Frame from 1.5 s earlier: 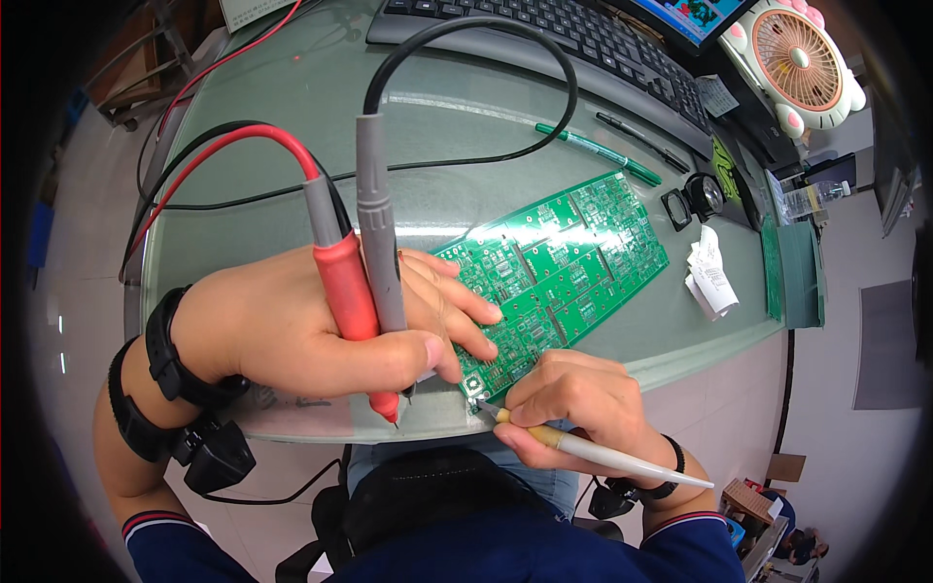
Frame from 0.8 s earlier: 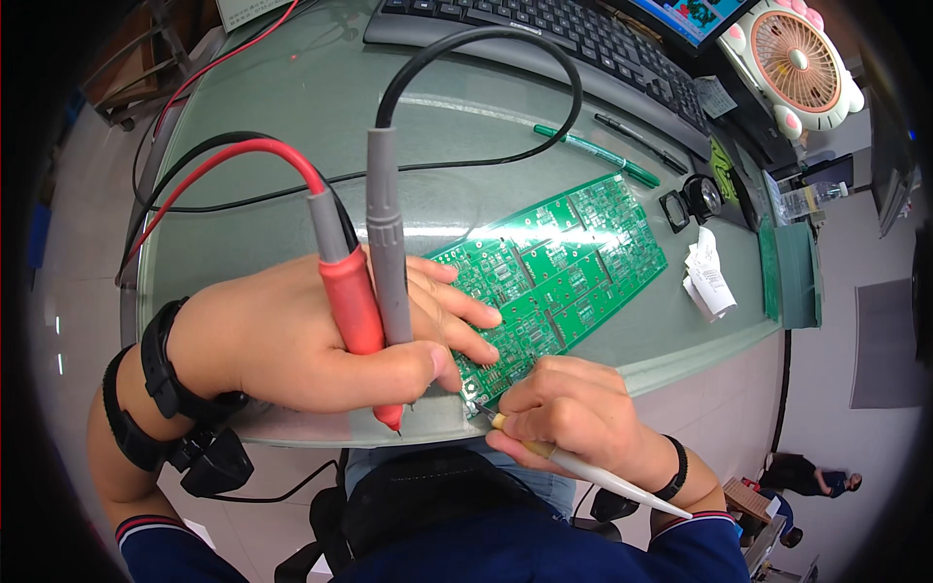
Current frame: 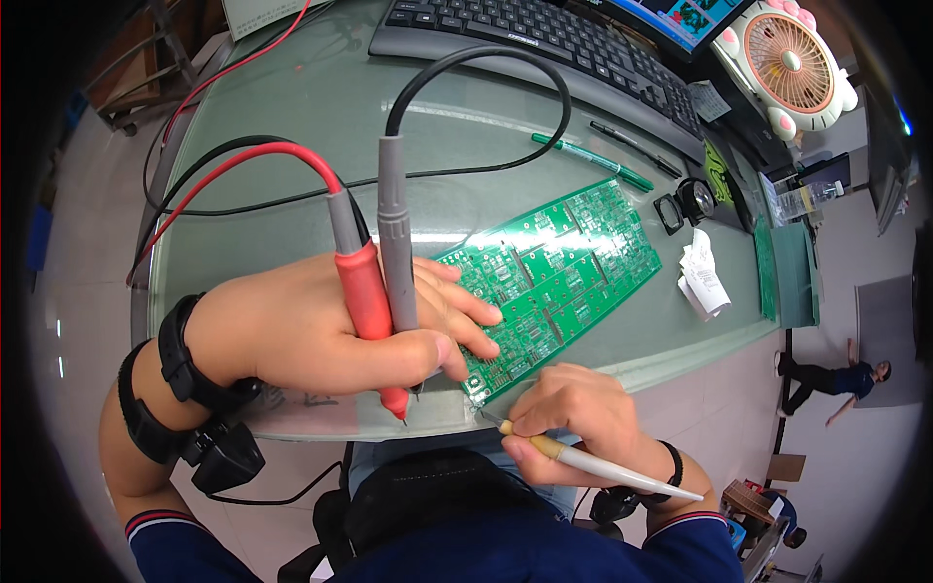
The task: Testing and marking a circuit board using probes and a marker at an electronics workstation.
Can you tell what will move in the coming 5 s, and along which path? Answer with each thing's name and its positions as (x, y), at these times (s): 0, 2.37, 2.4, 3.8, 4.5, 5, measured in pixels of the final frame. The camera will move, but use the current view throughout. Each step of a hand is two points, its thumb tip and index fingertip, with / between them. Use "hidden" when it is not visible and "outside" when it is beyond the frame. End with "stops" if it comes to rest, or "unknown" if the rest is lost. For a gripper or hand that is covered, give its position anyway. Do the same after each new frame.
green circuit board: (548, 284) (548, 281) (547, 281) (545, 281) (573, 300) (573, 300)
red test probe: (367, 303) (363, 308) (363, 308) (368, 300) (455, 360) (341, 320)
gray test probe: (397, 255) (395, 261) (395, 261) (400, 252) (601, 306) (588, 329)
white-handled craft knife: (590, 462) (598, 454) (597, 450) (579, 463) (676, 407) (653, 386)
left hand: (435, 351)/(460, 376) (431, 359)/(457, 379) (430, 359)/(457, 379) (434, 350)/(455, 372) (514, 413)/(468, 444) (434, 338)/(431, 281)
right hand: (500, 443)/(528, 430) (501, 437)/(528, 422) (502, 436)/(528, 420) (503, 433)/(522, 426) (551, 360)/(512, 321) (562, 317)/(582, 319)

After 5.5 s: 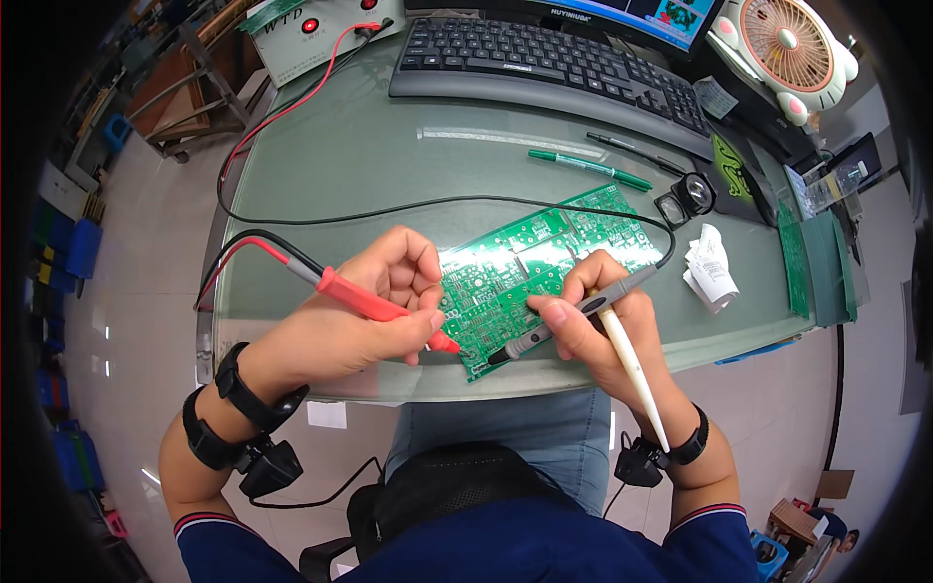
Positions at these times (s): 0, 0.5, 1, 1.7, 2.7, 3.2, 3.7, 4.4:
green circuit board: (531, 270) (531, 270) (531, 270) (531, 270) (531, 270) (526, 344) (589, 235) (510, 352)
red test probe: (373, 305) (386, 302) (309, 283) (368, 319) (368, 275) (294, 276) (389, 375) (443, 285)
gray test probe: (571, 313) (584, 314) (322, 234) (377, 275) (381, 253) (276, 230) (397, 345) (465, 261)
white-handled craft knife: (631, 367) (627, 385) (668, 239) (622, 325) (576, 346) (593, 415) (664, 357) (680, 342)
black marker pen: (636, 153) (636, 153) (623, 165) (571, 211) (568, 295) (580, 365) (659, 328) (679, 306)
black marker cap: (669, 168) (669, 168) (616, 197) (480, 275) (435, 251) (351, 219) (460, 250) (518, 283)
left hand: (442, 320)/(436, 279) (450, 326)/(444, 282) (382, 291)/(370, 319) (440, 342)/(478, 389) (411, 283)/(438, 335) (325, 245)/(373, 302) (410, 304)/(528, 355) (499, 299)/(478, 351)
right hand: (541, 309)/(564, 309) (529, 326)/(559, 315) (602, 180)/(582, 184) (505, 259)/(528, 229) (527, 307)/(549, 299) (557, 400)/(560, 366) (634, 263)/(624, 270) (641, 310)/(641, 261)

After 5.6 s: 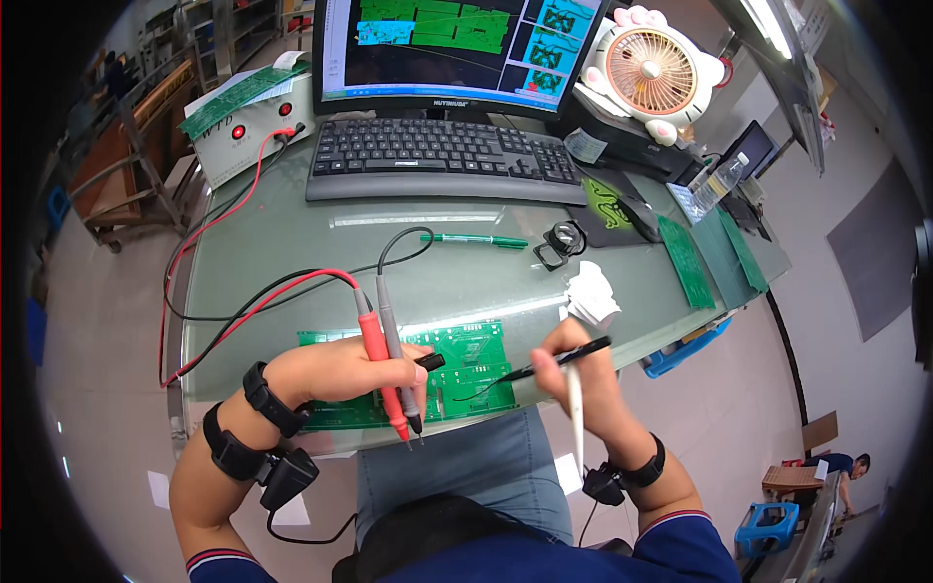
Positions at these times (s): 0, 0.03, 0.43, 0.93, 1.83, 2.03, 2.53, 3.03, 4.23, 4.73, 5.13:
green circuit board: (430, 382) (430, 382) (430, 382) (430, 382) (430, 382) (430, 382) (428, 365) (432, 364) (431, 357) (747, 275) (698, 264)
red test probe: (380, 363) (380, 364) (377, 357) (372, 363) (357, 356) (363, 358) (372, 373) (382, 375) (363, 344) (355, 125) (499, 242)
gray test probe: (395, 351) (395, 352) (390, 346) (386, 346) (364, 338) (364, 334) (385, 362) (393, 365) (370, 328) (363, 156) (516, 235)
white-handled craft knife: (574, 401) (578, 396) (610, 390) (587, 365) (476, 366) (509, 237) (562, 424) (558, 416) (546, 415) (742, 398) (713, 328)
black marker pen: (554, 360) (559, 354) (567, 346) (521, 315) (444, 306) (480, 216) (524, 211) stops
black marker cap: (430, 361) (430, 362) (431, 353) (428, 353) (398, 335) (463, 271) (494, 209) (494, 209) (494, 209) hidden hidden
left hand: (420, 369)/(418, 417) (421, 370)/(418, 417) (418, 367)/(418, 414) (412, 370)/(418, 416) (390, 355)/(407, 398) (399, 356)/(418, 398) (416, 376)/(416, 431) (424, 380)/(430, 430) (410, 344)/(420, 402) (361, 125)/(345, 162) (427, 185)/(409, 236)
right hand: (514, 373)/(529, 371) (523, 365)/(538, 363) (546, 343)/(551, 345) (511, 315)/(517, 315) (433, 311)/(442, 318) (470, 210)/(491, 222) (512, 420)/(509, 400) (500, 405)/(520, 402) (496, 422)/(487, 382) (703, 363)/(715, 340) (696, 302)/(708, 291)

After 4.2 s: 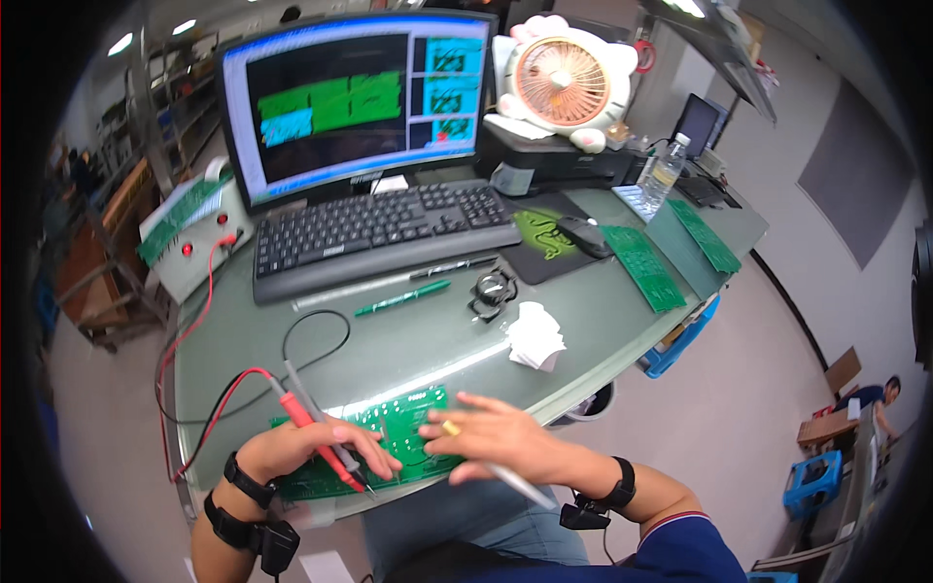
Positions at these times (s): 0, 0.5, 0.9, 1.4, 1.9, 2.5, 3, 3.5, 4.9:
green circuit board: (382, 433) (696, 273) (654, 267) (652, 271) (637, 260) (645, 316) (695, 287) (699, 232) hidden
red test probe: (315, 434) (251, 256) (429, 311) stops
gray test probe: (319, 418) (266, 280) (446, 299) stops
white-handled craft knife: (499, 469) (711, 411) (681, 331) (528, 274) stops
left hand: (352, 429)/(377, 475) (269, 240)/(263, 278) (347, 274)/(347, 322) (301, 410)/(310, 431) (321, 462)/(330, 461) (215, 444)/(231, 454) (335, 334)/(349, 356) (664, 244)/(661, 258) (678, 219)/(650, 228)
right hand: (456, 481)/(438, 447) (666, 378)/(672, 354) (661, 306)/(671, 291) (569, 270)/(576, 225) (626, 301)/(652, 268) (659, 348)/(679, 349) (721, 325)/(712, 333) (712, 267)/(715, 272) (729, 283)/(700, 292)

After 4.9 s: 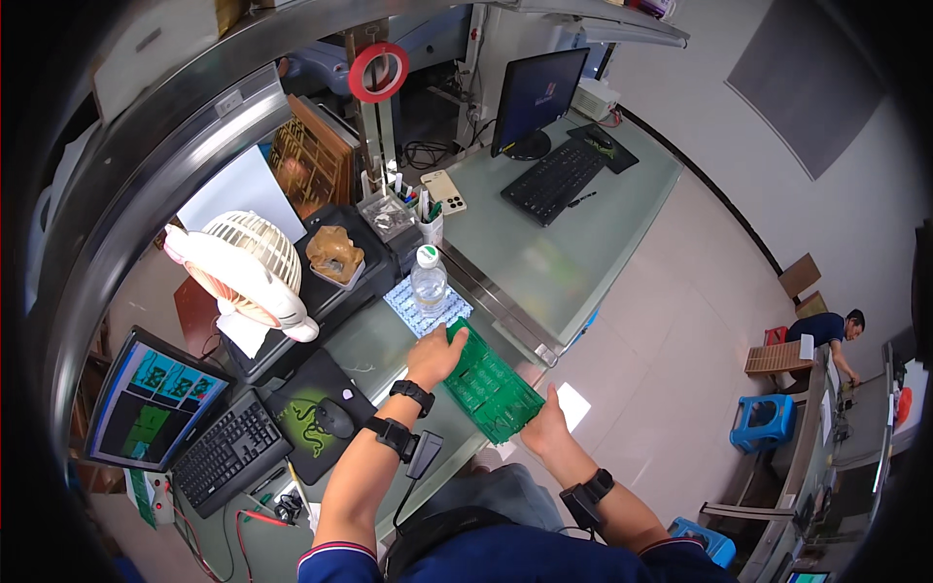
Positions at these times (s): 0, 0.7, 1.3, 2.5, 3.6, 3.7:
thick stack of green circuit boards: (488, 385) (474, 380) (482, 398) (502, 422) outside outside
left hand: (460, 331)/(438, 328) (486, 406)/(447, 401) (495, 425)/(472, 420) (490, 434)/(491, 425) outside outside
right hand: (549, 381)/(516, 385) (516, 393)/(507, 398) (519, 417)/(508, 419) (513, 419)/(500, 425) outside/(418, 563) outside

